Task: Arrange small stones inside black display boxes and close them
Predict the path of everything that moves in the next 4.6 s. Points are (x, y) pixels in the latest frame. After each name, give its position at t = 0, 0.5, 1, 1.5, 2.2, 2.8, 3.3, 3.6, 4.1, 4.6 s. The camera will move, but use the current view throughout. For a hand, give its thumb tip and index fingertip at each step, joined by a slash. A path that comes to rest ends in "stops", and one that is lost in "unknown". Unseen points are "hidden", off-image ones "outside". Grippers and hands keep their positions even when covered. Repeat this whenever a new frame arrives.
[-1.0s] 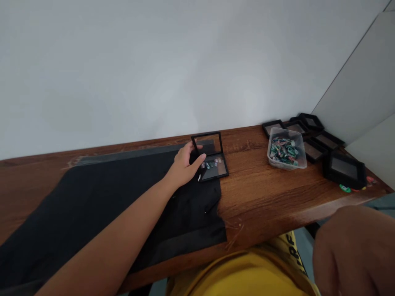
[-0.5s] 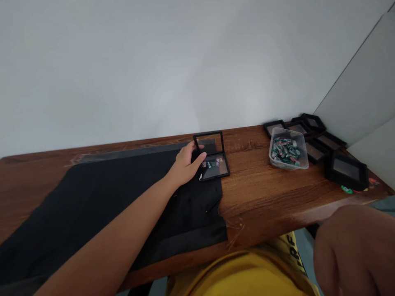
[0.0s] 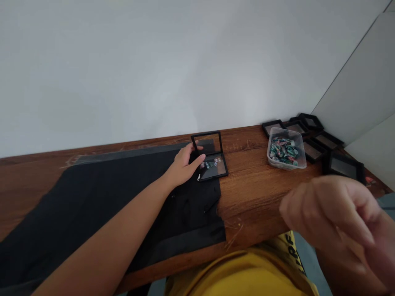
left hand: (202, 155)/(199, 141) (202, 155)/(201, 143) (201, 154)/(201, 145) (201, 154)/(201, 147) (201, 153)/(201, 148) (200, 154)/(201, 147) (200, 154)/(200, 148) (200, 154)/(194, 137) stops

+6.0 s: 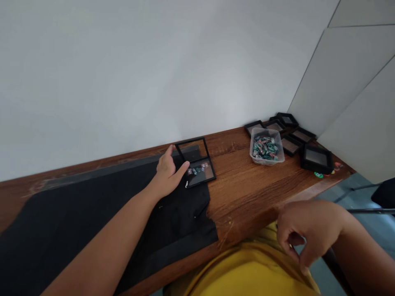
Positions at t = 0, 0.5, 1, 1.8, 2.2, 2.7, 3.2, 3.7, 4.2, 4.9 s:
right hand: outside/(301, 263) (299, 268)/(296, 251) (298, 262)/(295, 252) (309, 280)/(301, 267) (307, 278)/(299, 268) (305, 275)/(295, 267) (296, 267)/(280, 259) (289, 282)/(280, 257) (287, 273)/(280, 251) (287, 257)/(277, 250)

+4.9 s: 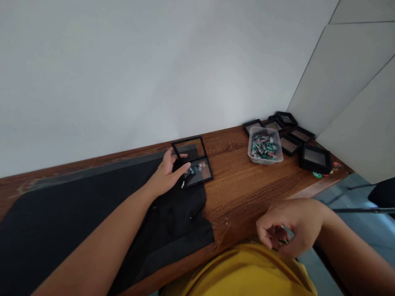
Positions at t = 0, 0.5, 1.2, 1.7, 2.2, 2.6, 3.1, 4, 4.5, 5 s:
right hand: (284, 258)/(274, 252) (290, 290)/(277, 249) (306, 266)/(300, 234) (317, 292)/(292, 254) (286, 223)/(288, 206) (283, 196)/(280, 176) (287, 174)/(281, 176) (260, 153)/(255, 146) (263, 148)/(259, 147) (264, 144)/(268, 139)

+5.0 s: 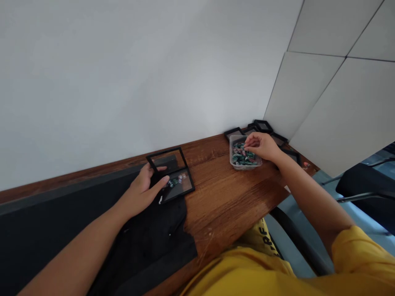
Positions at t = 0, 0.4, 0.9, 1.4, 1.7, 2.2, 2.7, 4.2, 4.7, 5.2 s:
small green stone: (244, 148) (235, 154) (195, 182) (192, 189) (193, 187) (196, 191) (197, 190) (198, 192) (197, 192) (197, 195)
right hand: (244, 150)/(247, 145) (235, 156)/(243, 146) (198, 183)/(201, 173) (194, 189)/(199, 179) (240, 146)/(241, 141) (241, 155)/(233, 151) (239, 149)/(240, 148) (238, 152)/(239, 145) (240, 147)/(237, 145) (232, 161)/(231, 158)

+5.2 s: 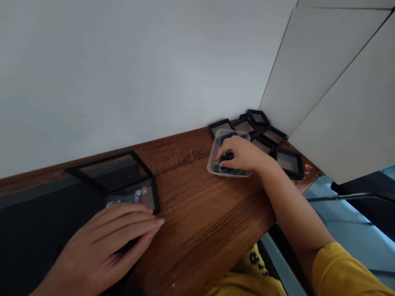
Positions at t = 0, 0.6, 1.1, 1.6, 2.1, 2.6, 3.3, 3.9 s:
right hand: (219, 165)/(217, 161) (221, 151)/(226, 150) (226, 144)/(231, 145) (230, 145)/(240, 151) (232, 152)/(228, 148) (231, 158)/(223, 155) (228, 146)/(228, 140) (235, 134)/(234, 129)

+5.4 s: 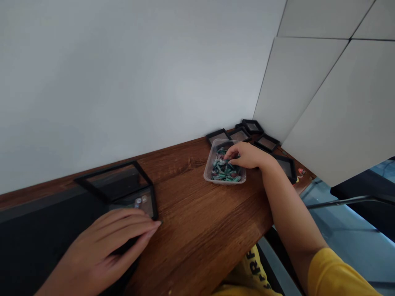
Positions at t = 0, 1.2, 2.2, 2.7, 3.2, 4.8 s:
right hand: (231, 162)/(224, 162) (225, 145)/(226, 153) (236, 164)/(225, 159) (223, 158)/(219, 150) (225, 167)/(217, 160) (231, 157)/(226, 158)

